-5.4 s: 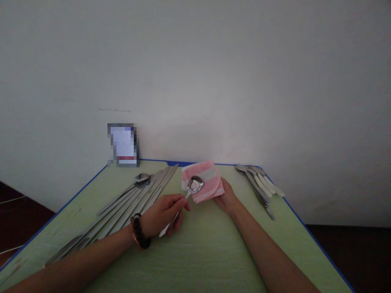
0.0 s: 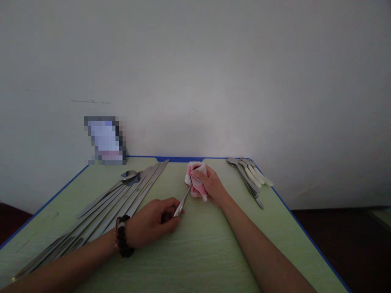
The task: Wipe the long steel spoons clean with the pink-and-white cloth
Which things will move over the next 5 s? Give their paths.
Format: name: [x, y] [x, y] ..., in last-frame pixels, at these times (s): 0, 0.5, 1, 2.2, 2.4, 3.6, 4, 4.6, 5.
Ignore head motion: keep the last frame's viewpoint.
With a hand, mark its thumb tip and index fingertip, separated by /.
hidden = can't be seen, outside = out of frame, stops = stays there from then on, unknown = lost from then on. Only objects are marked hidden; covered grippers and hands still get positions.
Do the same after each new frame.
long steel spoon: [185, 199] [185, 198] [187, 200] [187, 200] [187, 200] [187, 201] [181, 200] [176, 188] [176, 190]
pink-and-white cloth: [197, 179] [197, 180] hidden hidden [197, 179] [197, 181] [192, 184] [201, 172] [192, 188]
left hand: [178, 220]/[180, 218] [178, 220]/[181, 218] [182, 220]/[179, 222] [183, 223]/[173, 230] [183, 223]/[172, 229] [183, 225]/[172, 230] [183, 207]/[183, 211] [175, 191]/[178, 199] [177, 194]/[180, 200]

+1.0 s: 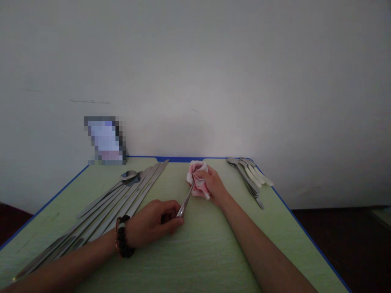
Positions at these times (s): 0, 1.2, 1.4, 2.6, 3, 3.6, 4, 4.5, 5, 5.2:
long steel spoon: [187, 199] [187, 200] [187, 200] [187, 201] [181, 200] [176, 188] [176, 190] [178, 191] [177, 190] [176, 187]
pink-and-white cloth: hidden hidden [198, 179] [197, 181] [193, 183] [201, 172] [192, 188] [196, 183] [197, 187] [194, 186]
left hand: [183, 220]/[179, 222] [184, 223]/[173, 229] [184, 223]/[173, 229] [183, 224]/[173, 230] [183, 207]/[184, 211] [176, 191]/[178, 199] [177, 194]/[180, 200] [178, 194]/[182, 197] stops

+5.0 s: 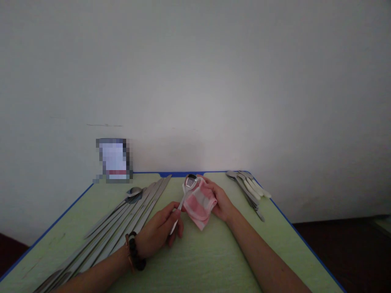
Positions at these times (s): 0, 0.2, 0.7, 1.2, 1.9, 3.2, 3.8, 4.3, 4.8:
long steel spoon: [181, 205] [181, 203] [184, 203] [177, 195] [169, 193] [162, 186] [164, 188] [166, 190] [177, 199]
pink-and-white cloth: [200, 202] [198, 201] [195, 194] [189, 198] [193, 203] [184, 204] [182, 210] [192, 195] [196, 187]
left hand: [182, 208]/[185, 214] [181, 207]/[184, 212] [181, 209]/[183, 216] [177, 201]/[177, 207] [175, 201]/[170, 207] [170, 195]/[168, 200] unknown
right hand: [203, 184]/[199, 177] [200, 187]/[199, 183] [204, 184]/[199, 179] [196, 189]/[196, 182] [195, 191]/[192, 184] [195, 190]/[194, 186] [198, 189]/[192, 190] [198, 187]/[198, 183] [212, 176]/[204, 180]

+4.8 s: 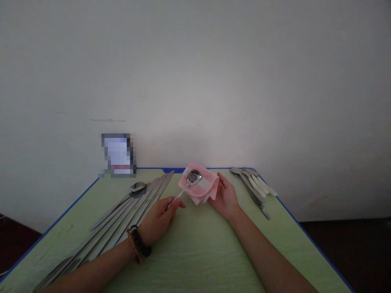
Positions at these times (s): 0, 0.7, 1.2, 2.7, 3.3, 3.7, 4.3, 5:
long steel spoon: [180, 195] [185, 202] [185, 205] [192, 206] [190, 195] [190, 197] [192, 198] [186, 205]
pink-and-white cloth: [199, 183] [197, 191] [197, 192] [200, 189] [199, 193] [201, 188] [202, 188] [198, 194]
left hand: [181, 198]/[183, 206] [185, 208]/[186, 220] [186, 211]/[184, 222] [190, 223]/[182, 232] [187, 214]/[188, 216] [186, 221]/[185, 224] [184, 220]/[190, 198] [181, 220]/[186, 189]
right hand: [216, 172]/[208, 176] [196, 188]/[193, 183] [198, 189]/[193, 180] [201, 178]/[198, 180] [199, 181]/[195, 184] [203, 176]/[200, 174] [202, 177]/[200, 174] [196, 190]/[193, 187]

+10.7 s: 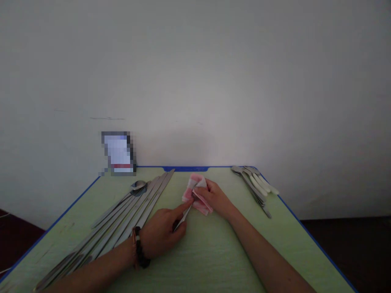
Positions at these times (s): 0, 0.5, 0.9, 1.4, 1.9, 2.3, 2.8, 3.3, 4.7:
right hand: [196, 189]/[195, 189] [196, 189]/[194, 189] [195, 188]/[195, 189] [195, 189]/[195, 189] [194, 188]/[195, 189] [194, 188]/[195, 189] [194, 189]/[194, 188] [196, 182]/[197, 185] [199, 179]/[196, 182]

